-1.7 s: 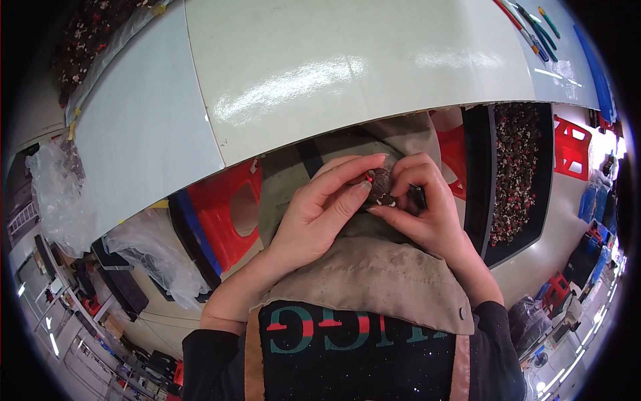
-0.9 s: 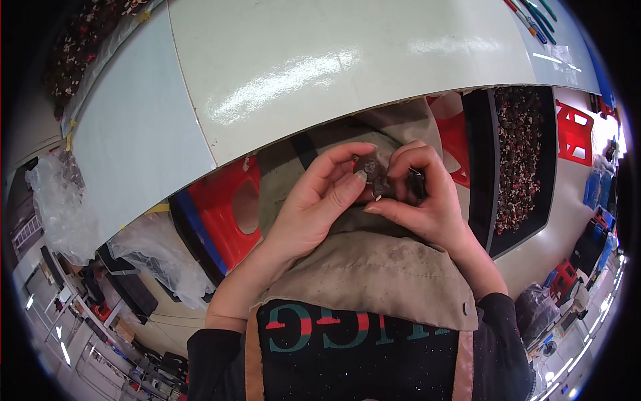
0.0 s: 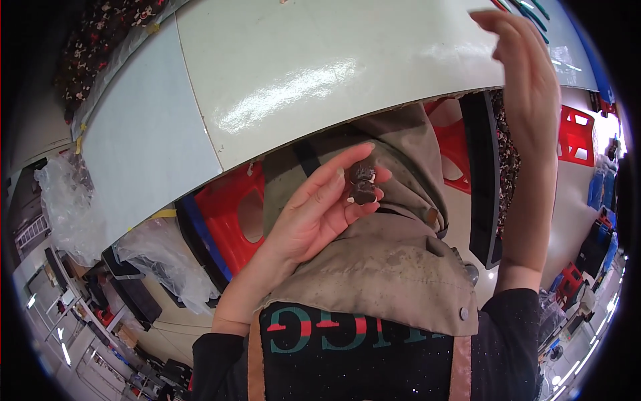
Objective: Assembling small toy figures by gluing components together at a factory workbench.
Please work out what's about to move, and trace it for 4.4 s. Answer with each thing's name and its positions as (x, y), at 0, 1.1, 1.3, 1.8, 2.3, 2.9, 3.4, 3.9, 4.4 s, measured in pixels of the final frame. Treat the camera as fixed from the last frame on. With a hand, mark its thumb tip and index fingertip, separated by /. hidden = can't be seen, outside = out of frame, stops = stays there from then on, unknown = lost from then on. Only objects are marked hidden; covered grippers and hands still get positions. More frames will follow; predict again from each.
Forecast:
brown toy hair piece with red bow: (361, 174) (382, 181) (382, 187) (377, 191) (382, 185) (374, 185) (371, 185) (370, 179) (367, 178)
left hand: (336, 172)/(362, 143) (367, 195)/(385, 166) (365, 202)/(383, 175) (358, 204)/(381, 177) (351, 191)/(392, 173) (362, 195)/(380, 164) (353, 209)/(373, 168) (365, 193)/(382, 158) (365, 195)/(380, 155)
right hand: (498, 31)/(484, 14) (386, 199)/(376, 155) (389, 203)/(377, 166) (382, 207)/(369, 170) (392, 203)/(370, 161) (393, 194)/(374, 168) (398, 191)/(387, 158) (537, 16)/(534, 8) (522, 25)/(520, 19)

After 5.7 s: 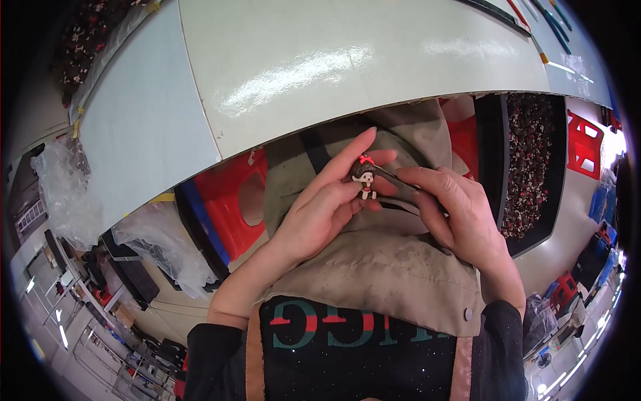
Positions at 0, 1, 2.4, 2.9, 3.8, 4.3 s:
small toy figure body with cream face: (367, 184) (367, 186) (374, 189) (372, 187) (382, 191) (382, 189)
brown toy hair piece with red bow: (363, 167) (363, 168) (368, 173) (367, 175) (371, 178) (372, 179)
blue-handled screwdriver: (403, 183) (388, 178) (390, 184) stops
left hand: (357, 180)/(372, 131) (360, 177)/(376, 139) (369, 188)/(378, 143) (369, 185)/(377, 147) (385, 203)/(387, 156) (386, 199)/(383, 171)
right hand: (422, 195)/(408, 171) (426, 198)/(404, 178) (434, 211)/(412, 184) (419, 202)/(405, 187) (431, 207)/(413, 190) (424, 214)/(404, 192)

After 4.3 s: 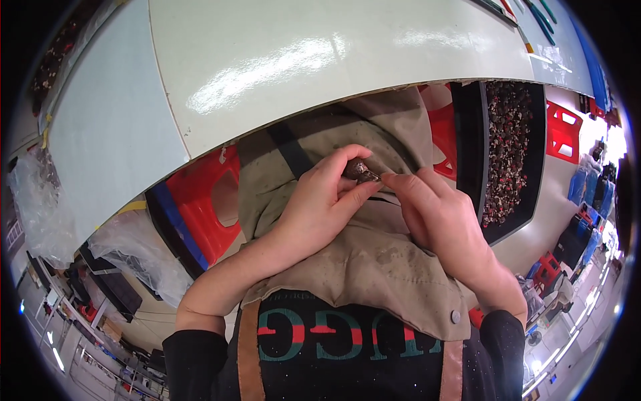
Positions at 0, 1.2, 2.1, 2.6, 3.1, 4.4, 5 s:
small toy figure body with cream face: (369, 177) (336, 164) (357, 172) (364, 176) (366, 164) (368, 171) (371, 175)
brown toy hair piece with red bow: (357, 167) (330, 180) (356, 186) (361, 191) (365, 178) (367, 183) (370, 185)
blue-handled screwdriver: (379, 176) (353, 173) (375, 184) (377, 182) (390, 179) (385, 174) (392, 176)
left hand: (374, 187)/(367, 158) (331, 145)/(355, 149) (385, 199)/(377, 167) (380, 199)/(376, 167) (378, 185)/(378, 156) (389, 190)/(381, 170) (377, 189)/(371, 167)
right hand: (414, 201)/(393, 179) (388, 194)/(372, 174) (412, 214)/(387, 182) (414, 223)/(394, 187) (403, 192)/(389, 170) (419, 200)/(403, 177) (405, 205)/(400, 185)

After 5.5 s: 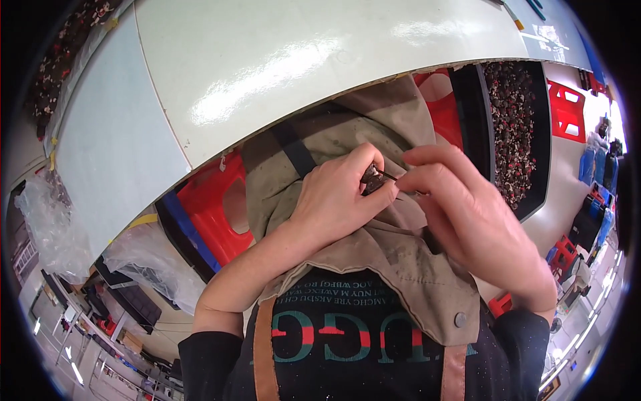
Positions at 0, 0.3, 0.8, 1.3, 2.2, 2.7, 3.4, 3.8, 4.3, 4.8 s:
small toy figure body with cream face: (372, 173) (368, 165) (372, 180) (374, 184) (374, 179) (380, 184) (380, 199) (388, 198) (396, 196) (396, 208)
brown toy hair piece with red bow: (373, 184) (366, 176) (369, 188) (366, 191) (371, 169) (378, 176) (384, 190) (392, 189) (401, 188) (403, 200)
blue-handled screwdriver: (392, 177) (389, 183) (404, 179) (431, 158) (396, 191) (402, 186) (412, 175) (414, 180) (417, 188) (424, 186)
left hand: (388, 186)/(374, 171) (383, 181)/(378, 163) (380, 198)/(386, 173) (379, 201)/(395, 163) (387, 187)/(399, 155) (391, 196)/(405, 166) (397, 208)/(409, 176) (405, 190)/(409, 162) (420, 200)/(422, 177) (420, 217)/(426, 180)
right hand: (433, 202)/(415, 182) (412, 222)/(387, 205) (418, 146)/(400, 128) (418, 108)/(401, 107) (422, 231)/(412, 210) (432, 208)/(427, 193) (431, 167)/(425, 164) (442, 214)/(442, 194) (446, 174)/(450, 168) (440, 183)/(442, 181)

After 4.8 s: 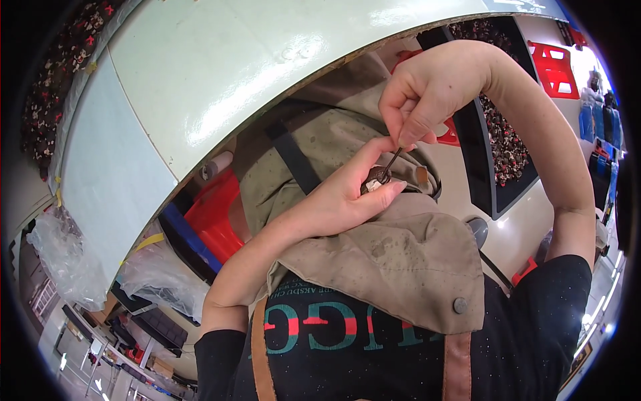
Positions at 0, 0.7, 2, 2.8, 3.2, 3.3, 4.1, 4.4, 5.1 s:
small toy figure body with cream face: (373, 185) (376, 187) (360, 164) (354, 163) (352, 164) (351, 164) (347, 166) (349, 161) (355, 148)
brown toy hair piece with red bow: (379, 175) (380, 179) (359, 149) (355, 144) (356, 151) (358, 149) (365, 135) (441, 108) outside
blue-handled screwdriver: (395, 156) (401, 171) (401, 155) (393, 145) (389, 141) (387, 140) (450, 107) (457, 19) hidden
left hand: (398, 189)/(400, 152) (390, 198)/(399, 157) (392, 169)/(374, 128) (381, 161)/(366, 118) (377, 150)/(378, 128) (370, 145)/(381, 133) (365, 126)/(381, 117) (435, 103)/(418, 76) (353, 144)/(367, 123)
right hand: (409, 149)/(413, 147) (413, 160)/(414, 160) (427, 161)/(430, 151) (419, 166)/(416, 153) (410, 145)/(418, 141) (405, 143)/(415, 142) (437, 131)/(432, 112) (439, 119)/(435, 71) unknown

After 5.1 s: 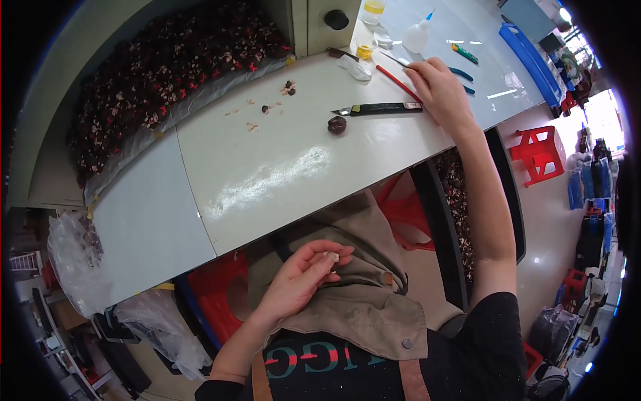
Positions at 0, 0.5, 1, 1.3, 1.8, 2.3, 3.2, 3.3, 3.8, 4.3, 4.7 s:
small toy figure body with cream face: (332, 258) (314, 257) (319, 253) (328, 248) (326, 253) (326, 254) (332, 257) (331, 257) (331, 258) (339, 263) (335, 260)
black utility knife: (380, 108) (361, 109) (401, 203) (370, 247) (352, 258) (351, 259) (360, 260) (356, 261) (355, 263) (369, 239) (358, 264)
blue-handled screwdriver: (399, 61) (406, 106) (406, 106) (406, 106) hidden hidden hidden hidden hidden hidden hidden
left hand: (330, 256)/(341, 244) (301, 255)/(314, 235) (321, 262)/(321, 236) (326, 260)/(325, 233) (328, 262)/(323, 237) (328, 265)/(326, 242) (333, 266)/(330, 250) (332, 267)/(328, 250) (332, 269)/(328, 250) (339, 275)/(335, 257) (339, 272)/(331, 251)
right hand: (412, 74)/(412, 69) (367, 123)/(363, 108) (389, 214)/(381, 201) (362, 249)/(356, 239) (354, 256)/(341, 241) (354, 257)/(337, 243) (362, 257)/(346, 240) (358, 260)/(343, 244) (355, 263)/(340, 246) (369, 248)/(355, 231) (360, 265)/(345, 247)

